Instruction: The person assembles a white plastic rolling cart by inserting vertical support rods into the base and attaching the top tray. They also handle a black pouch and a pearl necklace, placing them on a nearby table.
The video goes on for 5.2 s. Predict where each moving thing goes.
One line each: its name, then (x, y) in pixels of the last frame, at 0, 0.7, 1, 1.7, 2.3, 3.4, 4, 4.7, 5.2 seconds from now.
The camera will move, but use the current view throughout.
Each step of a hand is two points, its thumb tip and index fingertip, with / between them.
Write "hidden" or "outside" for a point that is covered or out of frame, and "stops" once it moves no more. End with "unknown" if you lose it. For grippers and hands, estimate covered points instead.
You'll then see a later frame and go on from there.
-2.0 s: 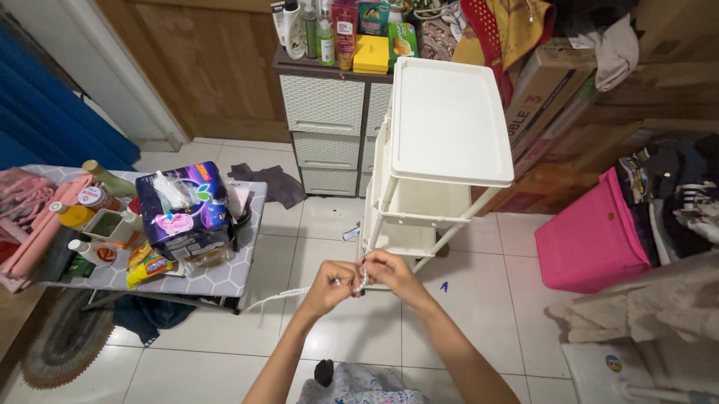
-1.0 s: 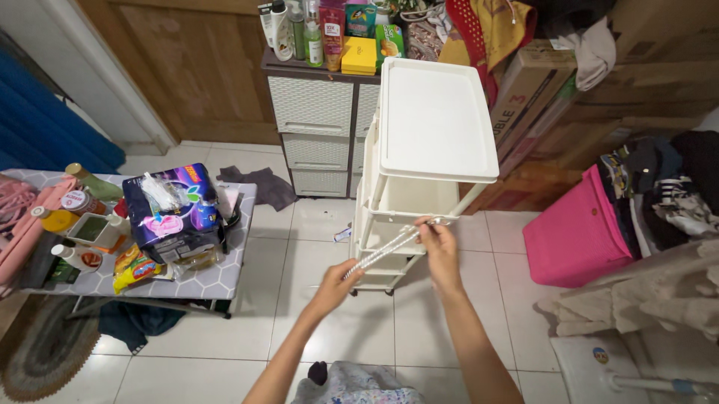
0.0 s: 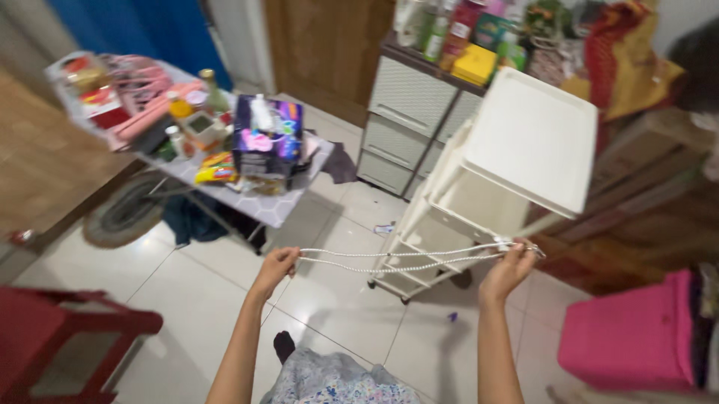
white pearl necklace: (399, 261) (246, 223) (232, 194) (292, 143) (273, 142) (298, 153) (315, 161) (311, 169) (305, 178)
dark purple pad pack: (267, 139) (267, 139) (267, 139) (274, 133) (259, 129) (230, 120) (228, 114) (226, 103) (244, 140)
left hand: (298, 250)/(304, 257) (222, 214)/(233, 207) (251, 223)/(242, 195) (277, 162)/(258, 140) (294, 188)/(291, 159) (248, 175)/(227, 138) (246, 164)/(225, 135) (247, 154)/(234, 132) (206, 144)/(207, 147)
right hand: (519, 246)/(516, 241) (238, 208)/(241, 215) (211, 163)/(215, 178) (323, 114)/(321, 124) (307, 115)/(301, 122) (316, 110)/(309, 120) (316, 135)/(319, 140) (320, 165)/(320, 158) (329, 193)/(330, 187)

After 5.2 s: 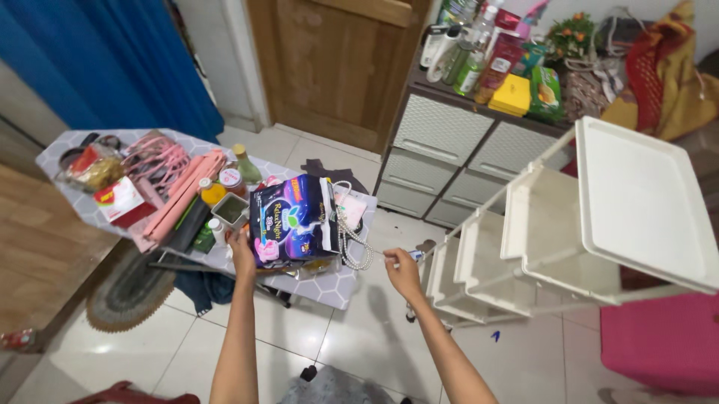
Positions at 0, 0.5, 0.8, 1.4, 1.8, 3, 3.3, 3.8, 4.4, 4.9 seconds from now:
left hand: (241, 224)/(239, 224) (227, 250)/(234, 249) (265, 246)/(264, 241) (468, 295)/(468, 292) (523, 314)/(523, 310) (550, 287)/(554, 282) (550, 285)/(555, 281) (545, 290)/(547, 277) (533, 279)/(540, 282) (535, 286)/(538, 286)
right hand: (387, 258)/(387, 252) (362, 256)/(360, 252) (383, 252)/(380, 247) (569, 294)/(578, 293) (565, 293)/(568, 286) (551, 281)/(551, 279) (545, 279)/(548, 279) (550, 282)/(549, 282) (555, 285)/(556, 280) (569, 297)/(573, 291)

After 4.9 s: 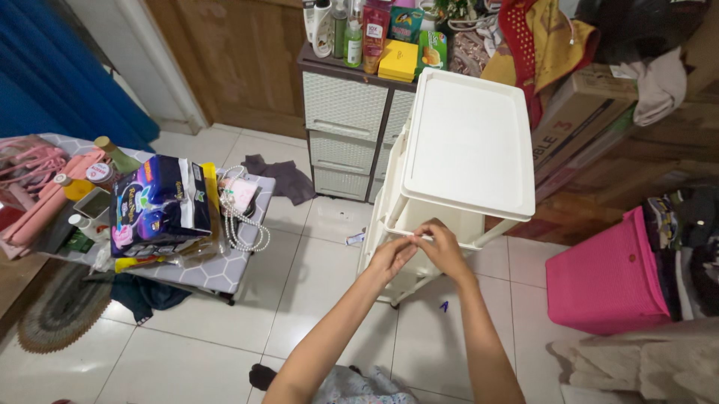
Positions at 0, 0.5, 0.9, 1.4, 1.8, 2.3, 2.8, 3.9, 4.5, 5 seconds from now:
white plastic rolling cart: (449, 189) (449, 189) (449, 189) (449, 189) (449, 189) (449, 189) (449, 189) (437, 187) (456, 193) (474, 212)
small white plastic hooks: hidden hidden hidden hidden hidden hidden (403, 269) (341, 214) (360, 207) (362, 199)
left hand: (405, 238)/(411, 237) (411, 262)/(414, 226) (398, 256)/(413, 224) (397, 256)/(412, 222) (397, 257)/(412, 221) (396, 257)/(410, 222) (403, 271)/(408, 262) (342, 198)/(347, 194) (369, 196)/(375, 194) (372, 182)/(384, 189)
right hand: (413, 239)/(420, 233) (443, 248)/(447, 240) (444, 245)/(452, 237) (439, 242)/(452, 237) (439, 241)/(451, 235) (438, 242)/(449, 237) (427, 265)/(429, 263) (446, 219)/(439, 230) (383, 204)/(412, 198) (414, 236)/(424, 230)

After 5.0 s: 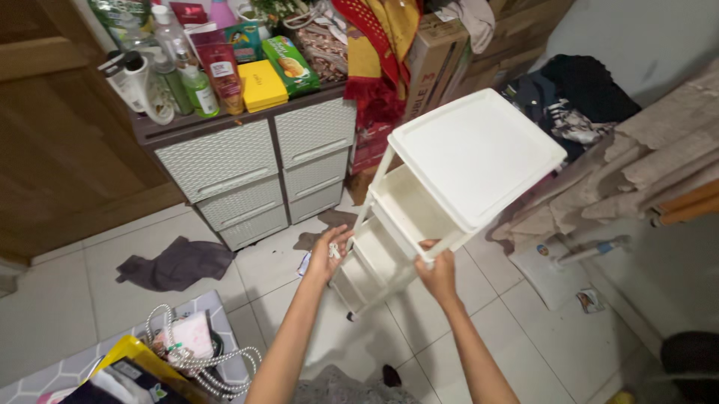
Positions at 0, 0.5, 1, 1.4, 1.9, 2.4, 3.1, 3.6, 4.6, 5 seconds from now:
white plastic rolling cart: (444, 202) (438, 206) (441, 202) (434, 202) (401, 209) stops
small white plastic hooks: (334, 250) hidden hidden hidden (331, 279) outside outside stops
left hand: (333, 229)/(346, 227) (367, 216)/(374, 229) (374, 213)/(375, 218) (370, 222)/(369, 219) (322, 274)/(333, 277) outside outside outside outside outside
right hand: (418, 258)/(423, 247) (424, 270)/(433, 258) (387, 242)/(389, 226) (387, 210)/(382, 209) (331, 269)/(326, 264) outside outside outside outside outside

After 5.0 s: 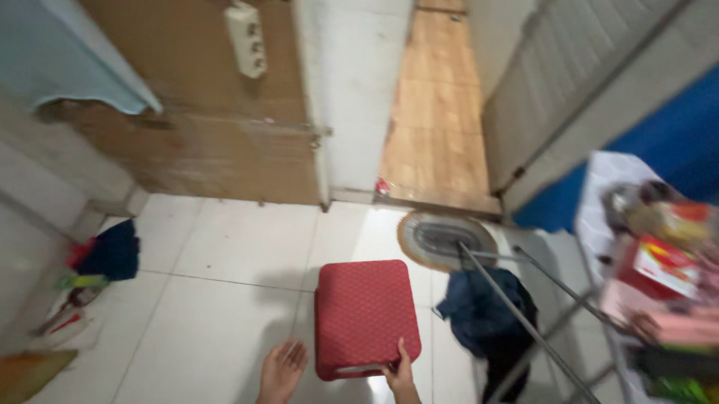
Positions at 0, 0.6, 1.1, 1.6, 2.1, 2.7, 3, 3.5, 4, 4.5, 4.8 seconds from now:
red plastic stool: (365, 316) (442, 381) outside stops
left hand: (282, 340)/(293, 337) (442, 360)/(455, 362) outside unknown
right hand: (400, 330)/(388, 331) outside unknown

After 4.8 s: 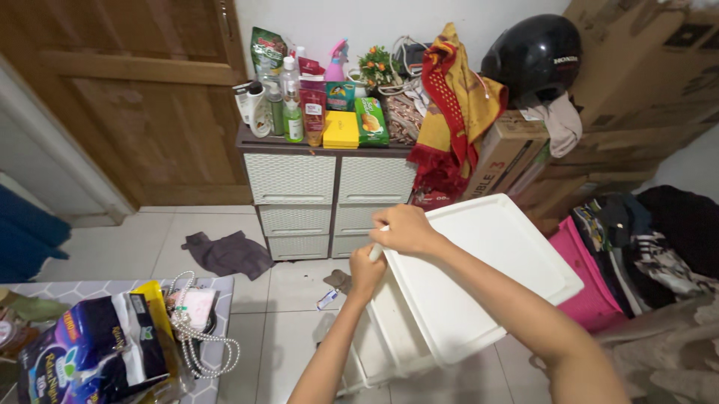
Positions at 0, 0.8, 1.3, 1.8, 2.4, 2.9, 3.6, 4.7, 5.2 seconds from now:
white plastic rolling cart: (455, 292) (434, 276) (427, 275) (438, 277) (438, 267) (444, 261) (445, 259) (474, 291) (488, 283)
left hand: (381, 251)/(382, 252) (361, 242)/(358, 242) (342, 266)/(326, 248) (366, 312)/(374, 283) (359, 283)/(370, 279) (370, 278)/(378, 277) (381, 234)/(381, 222) (397, 261)/(376, 242) (419, 260)/(420, 253)
right hand: (374, 232)/(389, 233) (337, 220)/(355, 218) (392, 358)/(368, 316) (375, 316)/(376, 285) (360, 291)/(381, 261) (370, 285)/(391, 258) (419, 268)/(418, 243) (574, 325)/(553, 306) (424, 263)/(418, 238)

